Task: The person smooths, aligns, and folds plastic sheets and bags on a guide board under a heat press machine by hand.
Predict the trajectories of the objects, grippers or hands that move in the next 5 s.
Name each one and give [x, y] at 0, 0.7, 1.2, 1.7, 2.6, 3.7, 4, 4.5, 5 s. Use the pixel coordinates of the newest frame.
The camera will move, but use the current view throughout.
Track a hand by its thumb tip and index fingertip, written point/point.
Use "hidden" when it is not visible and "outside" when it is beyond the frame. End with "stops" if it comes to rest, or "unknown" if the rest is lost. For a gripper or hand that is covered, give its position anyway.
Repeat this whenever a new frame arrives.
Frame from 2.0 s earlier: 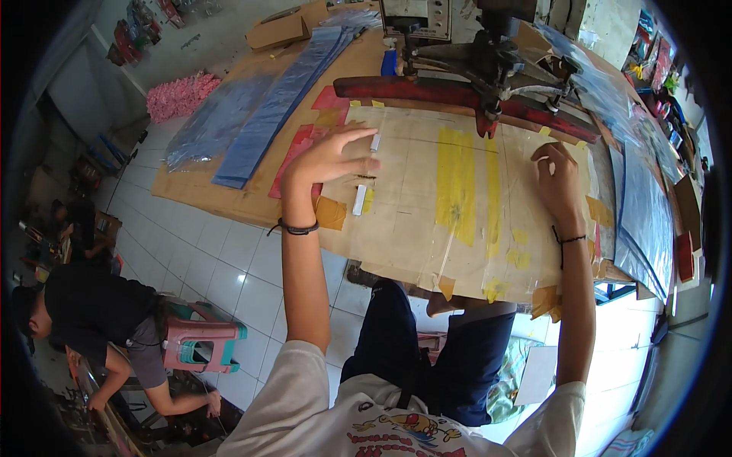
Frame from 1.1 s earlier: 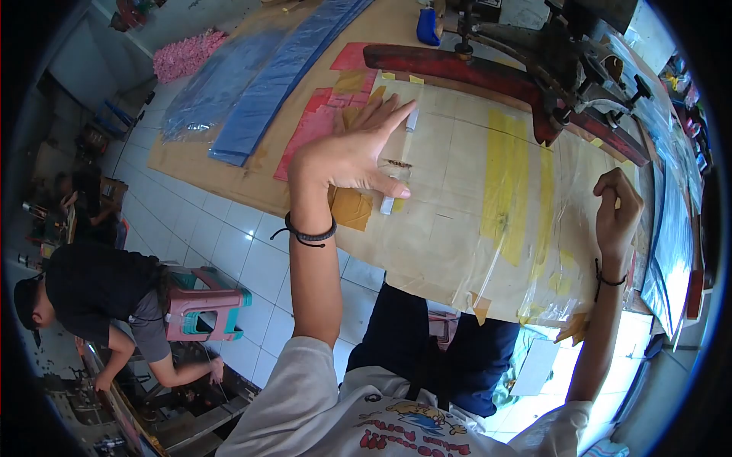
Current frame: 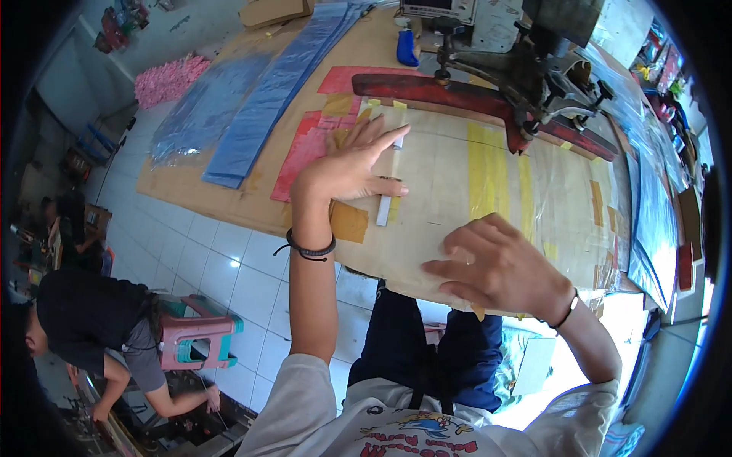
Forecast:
clear plastic sheet with folded edge: [503, 209] [496, 209] [488, 213] [488, 213] [491, 208] [498, 211] stops
left hand: [405, 197]/[400, 127] [415, 171]/[414, 135] [419, 162]/[418, 128] [418, 159]/[420, 135] [411, 145]/[416, 131] [418, 316]/[416, 294] [417, 303]/[412, 282] stops
right hand: [446, 290]/[435, 272] [569, 184]/[565, 161] [559, 164]/[559, 145] [562, 167]/[563, 159] [561, 191]/[562, 185] [424, 330]/[430, 329] [427, 326]/[431, 325] stops

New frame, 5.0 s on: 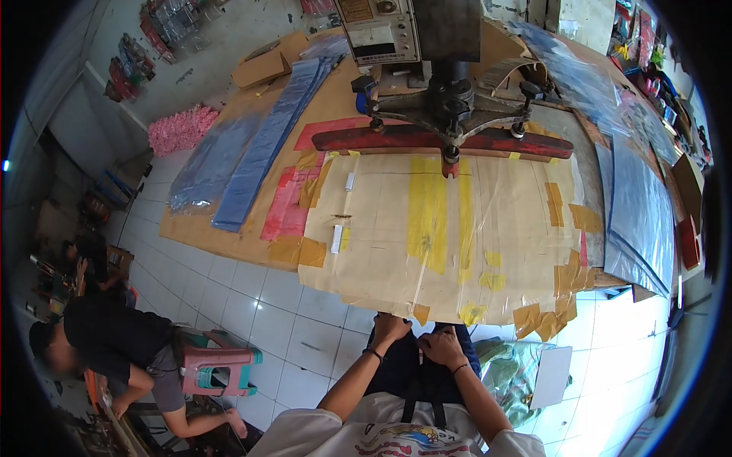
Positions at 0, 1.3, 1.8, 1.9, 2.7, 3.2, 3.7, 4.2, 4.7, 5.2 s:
clear plastic sheet with folded edge: [443, 231] [443, 231] [443, 231] [443, 231] [443, 231] [444, 248] [459, 254] [462, 277] [464, 275] [462, 288]
left hand: [410, 322]/[405, 305] [411, 320]/[407, 309] [411, 315]/[405, 311] [409, 313]/[405, 310] [367, 261]/[370, 249] [360, 238]/[359, 223] [428, 247]/[418, 203] [464, 276]/[459, 228] [475, 275]/[471, 234] [422, 247]/[431, 239]
right hand: [419, 343]/[424, 343] [424, 341]/[424, 330] [425, 336]/[427, 337] [427, 333]/[425, 331] [460, 267]/[457, 241] [468, 277]/[467, 242] [512, 253]/[518, 198] [510, 287]/[502, 231] [494, 266]/[497, 232] [532, 250]/[532, 246]

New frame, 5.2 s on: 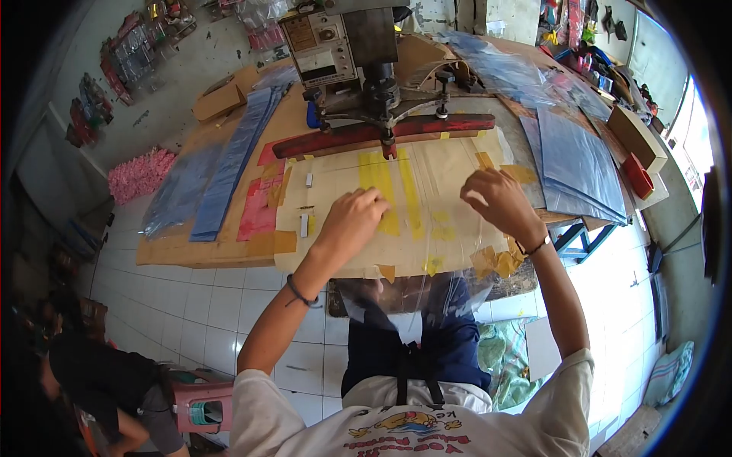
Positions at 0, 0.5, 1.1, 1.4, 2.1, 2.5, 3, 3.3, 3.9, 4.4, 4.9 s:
clear plastic sheet with folded edge: [421, 252] [408, 256] [411, 257] [416, 257] [417, 258] [408, 255] [413, 260] [413, 250] [410, 215] [398, 214] [407, 235]
left hand: [376, 216]/[383, 208] [402, 232]/[403, 207] [357, 236]/[342, 209] [359, 236]/[346, 207] [366, 241]/[357, 215] [370, 251]/[357, 223] [376, 263]/[368, 233] [378, 232]/[360, 204] [380, 194]/[364, 172] [340, 197]/[348, 182] [378, 225]/[358, 186]
right hand: [470, 198]/[469, 195] [427, 238]/[428, 205] [469, 239]/[486, 197] [480, 242]/[502, 197] [479, 237]/[492, 204] [479, 232]/[476, 208] [471, 237]/[465, 214] [452, 210]/[451, 186] [439, 178]/[445, 157] [435, 177]/[440, 156] [449, 189]/[454, 166]

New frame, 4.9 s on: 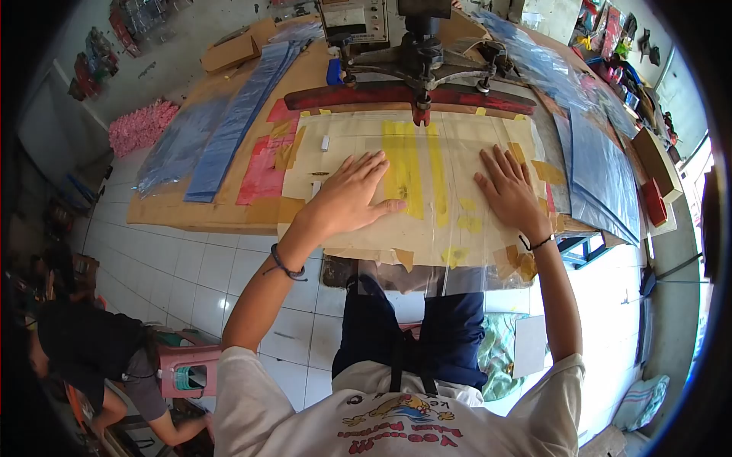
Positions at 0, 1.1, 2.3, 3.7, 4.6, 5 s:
clear plastic sheet with folded edge: [426, 217] [419, 176] [420, 179] stops
left hand: [400, 204]/[382, 156] [375, 155]/[355, 125] [362, 144]/[345, 119] [335, 157]/[325, 131] [329, 156]/[324, 135] [327, 156]/[324, 137]
right hand: [480, 176]/[487, 151] [448, 136]/[453, 121] [449, 137]/[458, 120] [459, 159]/[480, 169] [452, 168]/[462, 164] [451, 169]/[463, 164]

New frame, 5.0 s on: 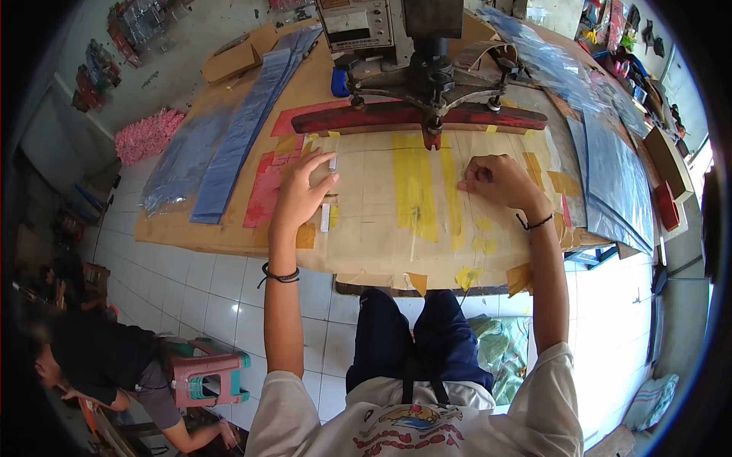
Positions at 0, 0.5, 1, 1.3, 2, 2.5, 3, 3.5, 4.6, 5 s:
left hand: [336, 176]/[331, 154] [339, 189]/[335, 165] [341, 210]/[337, 172] [338, 227]/[334, 192] [349, 256]/[335, 234] [350, 239]/[333, 227] [424, 270]/[405, 228] [422, 269]/[416, 244] [429, 279]/[413, 242] [421, 267]/[409, 241]
right hand: [465, 187]/[477, 181] [481, 219]/[482, 204] [485, 217]/[485, 207] [486, 215]/[485, 209] [489, 216]/[487, 212] [490, 215]/[489, 212] [488, 215]/[487, 210] [487, 213]/[486, 208] [492, 214]/[492, 210] [492, 217]/[491, 212]

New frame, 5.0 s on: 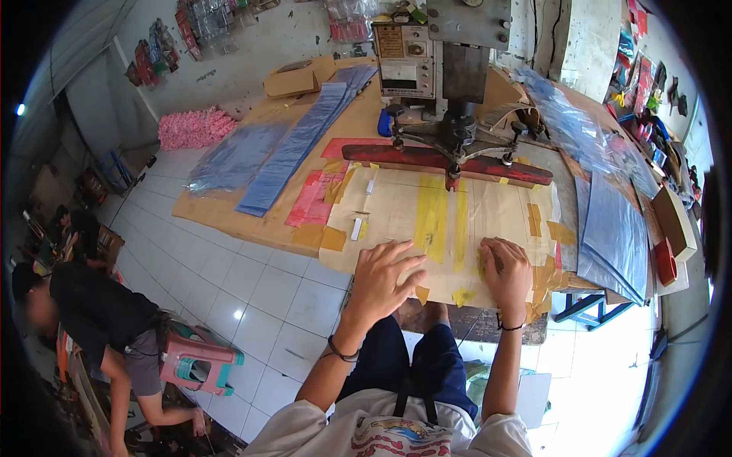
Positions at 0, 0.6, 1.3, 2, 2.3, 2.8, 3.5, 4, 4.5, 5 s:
clear plastic sheet with folded edge: [444, 232] [444, 230] [441, 239] [445, 289] [441, 289] [442, 289] [437, 282] [441, 287] [442, 300] [399, 321]
left hand: [426, 276]/[420, 258] [419, 261]/[415, 255] [414, 247]/[416, 225] [418, 272]/[418, 252] [435, 264]/[432, 240] [411, 246]/[405, 241] [385, 217]/[392, 220] [388, 236]/[395, 232] [376, 269]/[388, 258] [376, 326]/[387, 308]
right hand: [489, 248]/[489, 245] [480, 255]/[480, 249] [448, 239]/[452, 216] [501, 255]/[508, 243] [496, 268]/[504, 254] [507, 253]/[511, 256] [517, 249]/[515, 259] [517, 249]/[514, 255] [511, 253]/[511, 258] [409, 313]/[413, 302]

